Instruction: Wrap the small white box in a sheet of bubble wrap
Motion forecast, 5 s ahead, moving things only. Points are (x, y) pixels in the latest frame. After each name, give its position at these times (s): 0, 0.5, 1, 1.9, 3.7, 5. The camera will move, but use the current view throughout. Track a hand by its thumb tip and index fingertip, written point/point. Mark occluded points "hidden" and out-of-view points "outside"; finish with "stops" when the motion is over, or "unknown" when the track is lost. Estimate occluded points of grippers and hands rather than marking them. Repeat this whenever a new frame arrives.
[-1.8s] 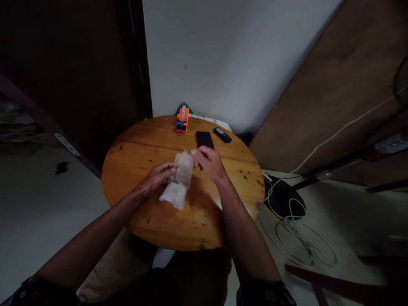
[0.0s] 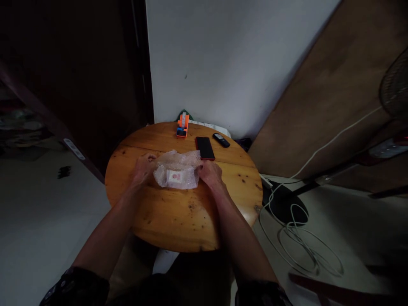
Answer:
sheet of bubble wrap: (178, 168) (179, 168) (178, 169) (178, 182) (177, 175) (172, 177)
small white box: (175, 177) (175, 176) (175, 176) (176, 177) (224, 177) (224, 177)
left hand: (155, 162)/(157, 160) (166, 161)/(170, 159) (166, 158)/(169, 153) (172, 184)/(174, 176) (175, 181)/(179, 169) (168, 168)/(168, 156)
right hand: (201, 167)/(199, 168) (200, 166)/(196, 160) (200, 167)/(195, 164) (199, 166)/(195, 162) (182, 172)/(180, 167) (187, 170)/(190, 168)

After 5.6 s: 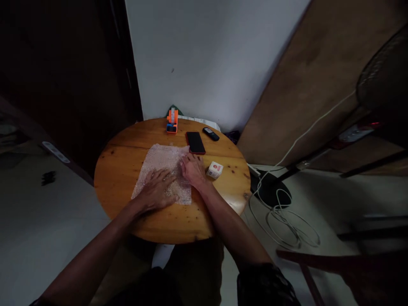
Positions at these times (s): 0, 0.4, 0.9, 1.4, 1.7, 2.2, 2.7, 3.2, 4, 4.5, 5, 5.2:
sheet of bubble wrap: (164, 169) (164, 169) (164, 169) (164, 169) (164, 169) (164, 169) (164, 169) (165, 165) (168, 161) (171, 164) stops
small white box: (215, 170) (214, 171) (175, 159) (175, 163) (167, 170) (167, 171) (166, 171) (167, 170) (171, 168) (172, 172) stops
left hand: (176, 197)/(177, 178) (177, 198)/(177, 178) (174, 193)/(176, 176) (157, 180)/(161, 169) (157, 180)/(161, 167) (157, 181)/(161, 166) (147, 200)/(159, 182) (158, 187)/(164, 185) (167, 167)/(164, 168) (170, 171)/(166, 172) stops
right hand: (183, 163)/(181, 159) (213, 174)/(216, 163) (175, 167)/(176, 156) (174, 172)/(174, 159) (170, 178)/(169, 162) (170, 177)/(168, 164) (170, 179)/(168, 160) (171, 177)/(167, 163) (175, 169)/(176, 167) (178, 170)/(180, 173) stops

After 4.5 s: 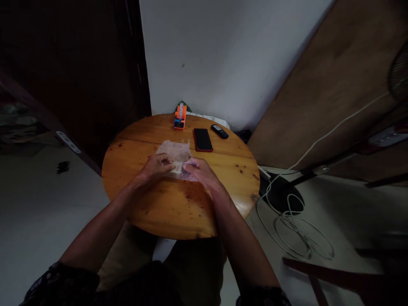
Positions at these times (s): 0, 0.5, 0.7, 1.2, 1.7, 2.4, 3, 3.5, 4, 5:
sheet of bubble wrap: (177, 159) (178, 160) (177, 160) (178, 161) (174, 157) (172, 158) (172, 159) (184, 157) (186, 162) (173, 156)
left hand: (175, 166)/(171, 168) (176, 167)/(172, 168) (177, 167)/(173, 169) (177, 166)/(176, 163) (178, 165)/(178, 163) (161, 166)/(161, 160) (159, 168)/(158, 168) (172, 174)/(176, 175) (176, 173)/(180, 170) (179, 174)/(184, 165)
right hand: (183, 166)/(185, 169) (185, 167)/(187, 170) (186, 166)/(188, 170) (188, 167)/(193, 171) (180, 166)/(177, 165) (170, 176)/(168, 169) (171, 173)/(169, 171) (180, 171)/(175, 157) (193, 165)/(196, 155) (182, 162)/(184, 153)

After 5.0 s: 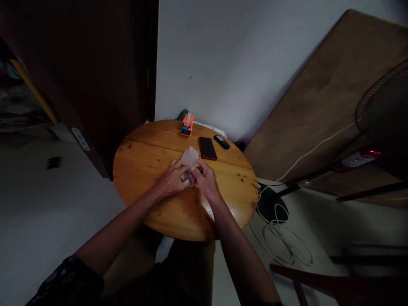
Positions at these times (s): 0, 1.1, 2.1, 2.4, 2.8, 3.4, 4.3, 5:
sheet of bubble wrap: (189, 162) (189, 166) (188, 176) (184, 180) (188, 177) stops
small white box: hidden hidden hidden hidden (187, 185) (188, 176) stops
left hand: (187, 179)/(192, 171) (187, 178)/(191, 169) (182, 176)/(180, 159) (178, 184)/(186, 169) (184, 176)/(184, 176) (190, 172)/(187, 162) (188, 170)/(181, 154) (186, 168)/(182, 154)
right hand: (191, 168)/(192, 160) (189, 162)/(193, 160) (189, 181)/(186, 177) (190, 186)/(182, 177) (190, 176)/(188, 175) (190, 173)/(190, 166) (191, 168)/(191, 161) (190, 161)/(189, 156)

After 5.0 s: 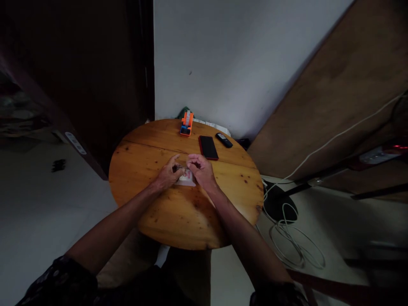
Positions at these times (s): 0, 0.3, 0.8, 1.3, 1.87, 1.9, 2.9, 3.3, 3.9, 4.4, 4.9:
left hand: (185, 170)/(180, 155) (183, 168)/(181, 155) (183, 168)/(184, 162) (183, 168)/(183, 162) (182, 167)/(183, 161) (182, 167)/(183, 161) (183, 168)/(182, 158) (183, 169)/(184, 162) (185, 171)/(184, 163) (185, 171)/(184, 162) (175, 165)/(173, 156)
right hand: (188, 163)/(187, 157) (189, 171)/(183, 159) (189, 186)/(182, 178) (190, 189)/(181, 176) (191, 189)/(182, 179) (191, 188)/(182, 179) (187, 169)/(184, 171) (187, 183)/(181, 178) (190, 186)/(181, 176) (196, 184)/(191, 175) (198, 182)/(193, 172)

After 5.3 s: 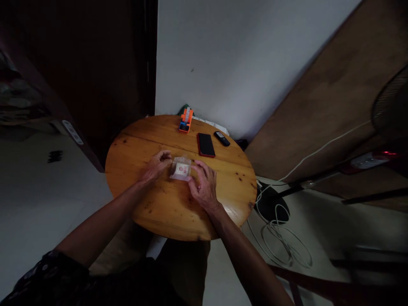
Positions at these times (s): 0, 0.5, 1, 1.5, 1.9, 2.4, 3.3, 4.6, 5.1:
left hand: (171, 160)/(171, 154) (173, 163)/(174, 160) (177, 166)/(177, 164) (179, 167)/(178, 165) (178, 167)/(178, 165) (178, 167)/(177, 165) (174, 163)/(174, 162) (178, 167)/(178, 165) (178, 167)/(178, 166)
right hand: (190, 178)/(189, 167) (197, 166)/(194, 165) (183, 149)/(187, 158) (183, 168)/(180, 171) (184, 178)/(179, 174) (182, 178)/(176, 173) (198, 170)/(195, 167) (184, 171)/(180, 172) (192, 153)/(190, 157)

